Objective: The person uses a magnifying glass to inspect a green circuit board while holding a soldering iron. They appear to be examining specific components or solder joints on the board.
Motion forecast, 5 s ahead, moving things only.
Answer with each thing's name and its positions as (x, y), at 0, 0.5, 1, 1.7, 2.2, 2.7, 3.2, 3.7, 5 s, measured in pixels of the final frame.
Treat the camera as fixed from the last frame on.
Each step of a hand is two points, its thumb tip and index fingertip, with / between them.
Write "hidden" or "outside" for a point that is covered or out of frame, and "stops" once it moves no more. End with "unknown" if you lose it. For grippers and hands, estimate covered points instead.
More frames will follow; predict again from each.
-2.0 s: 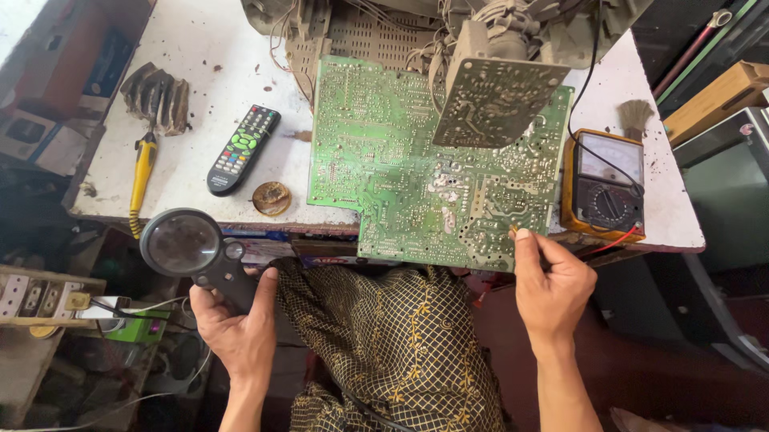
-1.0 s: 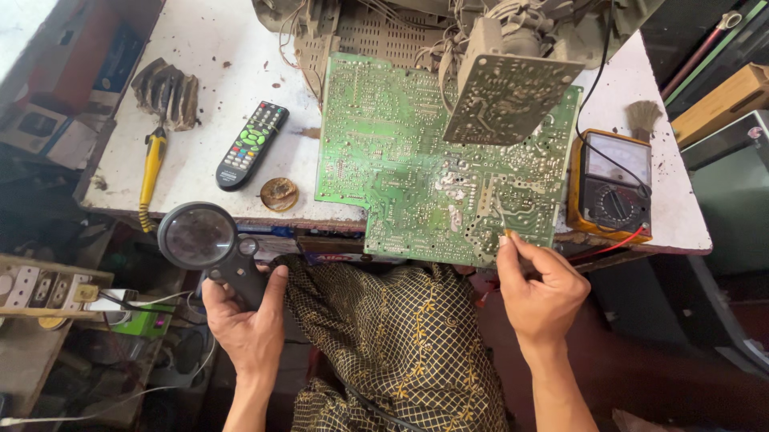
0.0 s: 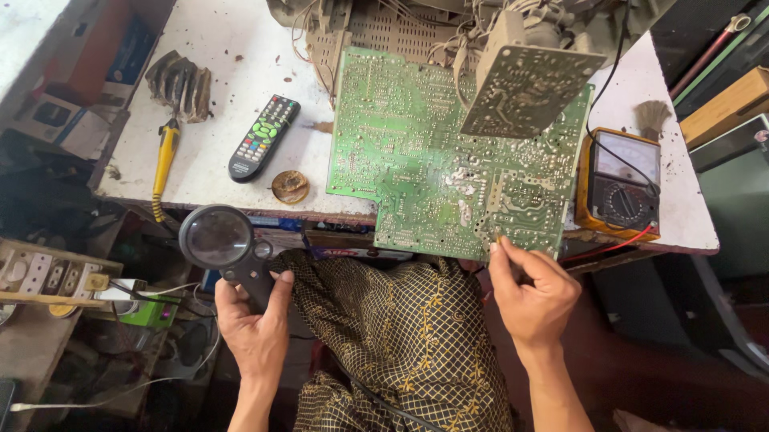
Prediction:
black magnifying glass: (231, 254) (253, 166) (275, 174) (279, 211) (271, 245) (263, 246) (261, 247) stops
small yellow-handled screwdriver: (496, 233) (446, 251) (349, 227) (388, 240) (515, 223) (496, 236) (505, 226) (508, 228) (494, 233)
small round flux tin: (290, 186) (297, 185) (310, 199) (324, 232) (326, 257) (320, 257) (317, 259) stops
left hand: (286, 275)/(262, 278) (305, 197)/(261, 178) (321, 211)/(288, 187) (332, 243)/(298, 223) (337, 273)/(305, 246) (331, 273)/(297, 249) (328, 274)/(296, 251) stops
right hand: (498, 245)/(505, 235) (451, 257)/(458, 251) (353, 233)/(357, 222) (408, 252)/(404, 244) (520, 236)/(527, 223) (502, 244)/(508, 232) (508, 235)/(513, 223) (515, 236)/(517, 227) (495, 242)/(504, 231)

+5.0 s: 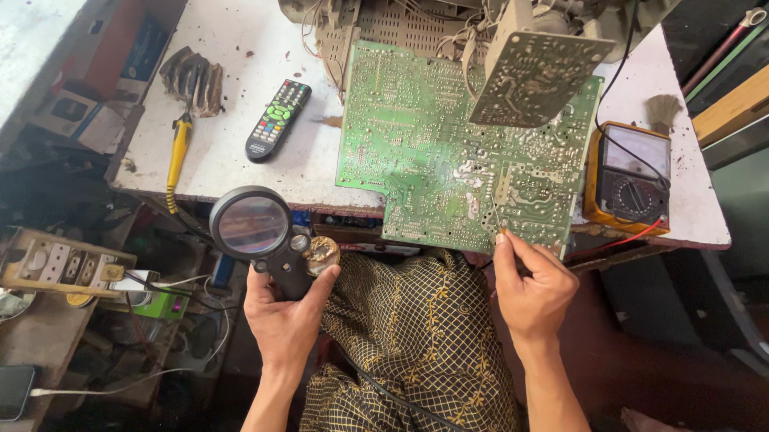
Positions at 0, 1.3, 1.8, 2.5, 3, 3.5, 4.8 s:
black magnifying glass: (266, 242) (267, 240) (266, 238) (256, 199) (268, 163) (254, 186) (211, 301)
small yellow-handled screwdriver: (501, 227) (509, 212) (503, 213) (513, 205) (509, 212) (407, 243) (317, 130)
small round flux tin: (321, 253) (323, 252) (321, 251) (310, 215) (307, 185) stops
yellow soldering iron: (180, 142) (180, 142) (180, 142) (180, 142) (180, 142) (180, 142) (353, 239)
left hand: (331, 267)/(300, 246) (332, 267)/(301, 245) (332, 263)/(299, 240) (320, 229)/(289, 209) (316, 197)/(288, 178) (305, 208)/(274, 200) (245, 334)/(240, 318)
right hand: (503, 237)/(511, 226) (512, 223)/(518, 211) (503, 222)/(514, 210) (514, 216)/(520, 204) (514, 219)/(508, 220) (413, 251)/(419, 238) (370, 238)/(379, 226)

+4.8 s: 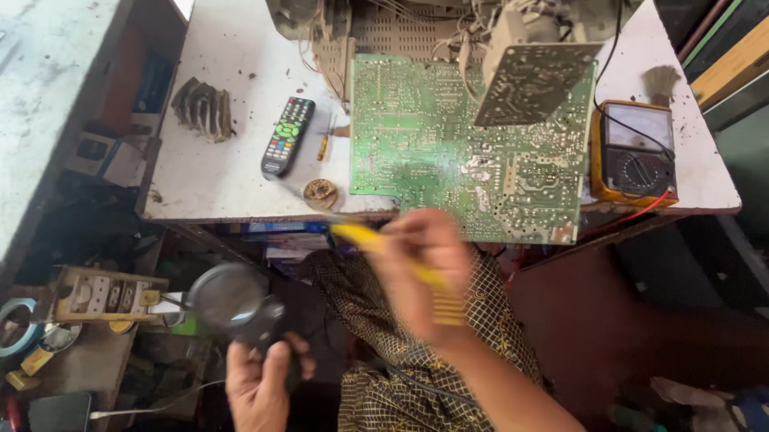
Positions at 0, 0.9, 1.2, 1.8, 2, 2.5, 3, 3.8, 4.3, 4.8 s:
black magnifying glass: (244, 314) (505, 224) stops
yellow soldering iron: (375, 244) (612, 279) (593, 263) (587, 264) (588, 267) (585, 270) (584, 269) (585, 270) (587, 264) (622, 234)
left hand: (280, 342)/(272, 327) (506, 266)/(489, 249) (508, 270)/(497, 250) stops
right hand: (389, 240)/(397, 228) (617, 275)/(612, 269) (590, 255)/(586, 250) (588, 252)/(582, 249) (588, 255)/(583, 249) (586, 255)/(580, 254) (586, 253)/(581, 252) (587, 256)/(582, 252) (590, 248)/(582, 247) (620, 217)/(612, 217)

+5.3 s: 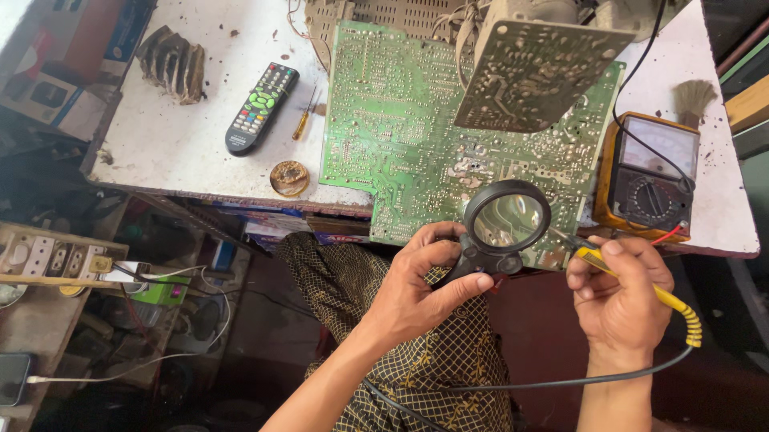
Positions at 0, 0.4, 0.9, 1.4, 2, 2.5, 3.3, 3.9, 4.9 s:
yellow soldering iron: (609, 266) (603, 271) (580, 287) (579, 288) (578, 289) (576, 289) (575, 293) (581, 288) (594, 282)
right hand: (617, 248)/(604, 246) (605, 253)/(598, 251) (585, 268)/(577, 267) (583, 270)/(577, 269) (586, 271)/(579, 272) (583, 270)/(576, 269) (584, 276)/(577, 273) (588, 270)/(580, 269) (599, 262)/(589, 262)

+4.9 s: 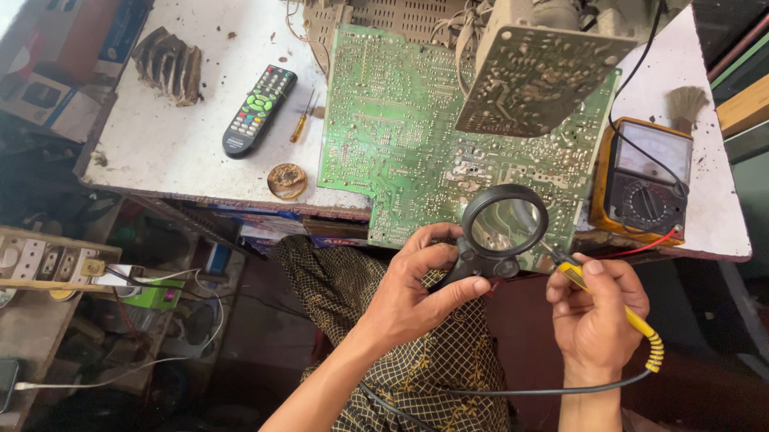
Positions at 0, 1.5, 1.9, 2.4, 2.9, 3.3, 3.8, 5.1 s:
yellow soldering iron: (590, 286) (587, 287) (589, 286) (585, 293) (571, 299) (573, 298) (577, 300) (562, 306)
right hand: (594, 266)/(585, 265) (592, 268)/(583, 265) (596, 268)/(587, 267) (590, 274)/(582, 271) (579, 278)/(570, 279) (582, 280)/(572, 279) (584, 281)/(575, 280) (563, 293)/(560, 286)

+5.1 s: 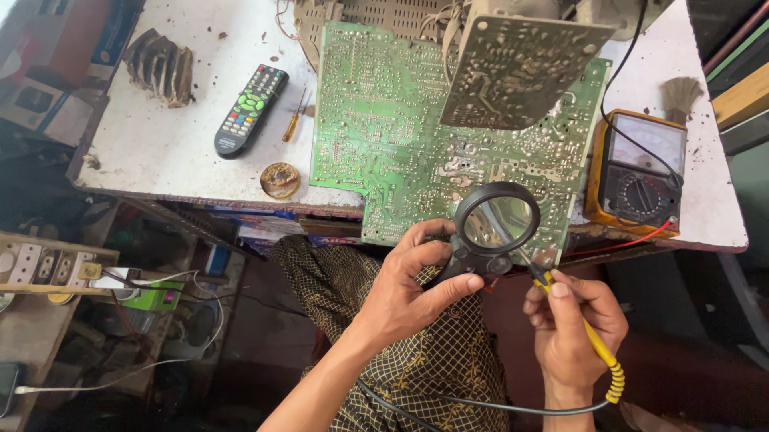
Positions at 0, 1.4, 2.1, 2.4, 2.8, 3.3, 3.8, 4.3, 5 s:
yellow soldering iron: (559, 300) (558, 299) (568, 284) (563, 285) (559, 286) (558, 288) (559, 286) (567, 282) (566, 274)
right hand: (560, 287)/(557, 280) (559, 285)/(557, 280) (573, 265)/(566, 263) (568, 265)/(563, 263) (564, 268)/(560, 263) (561, 270)/(558, 264) (563, 269)/(560, 263) (575, 264)/(568, 260) (568, 257)/(565, 251)

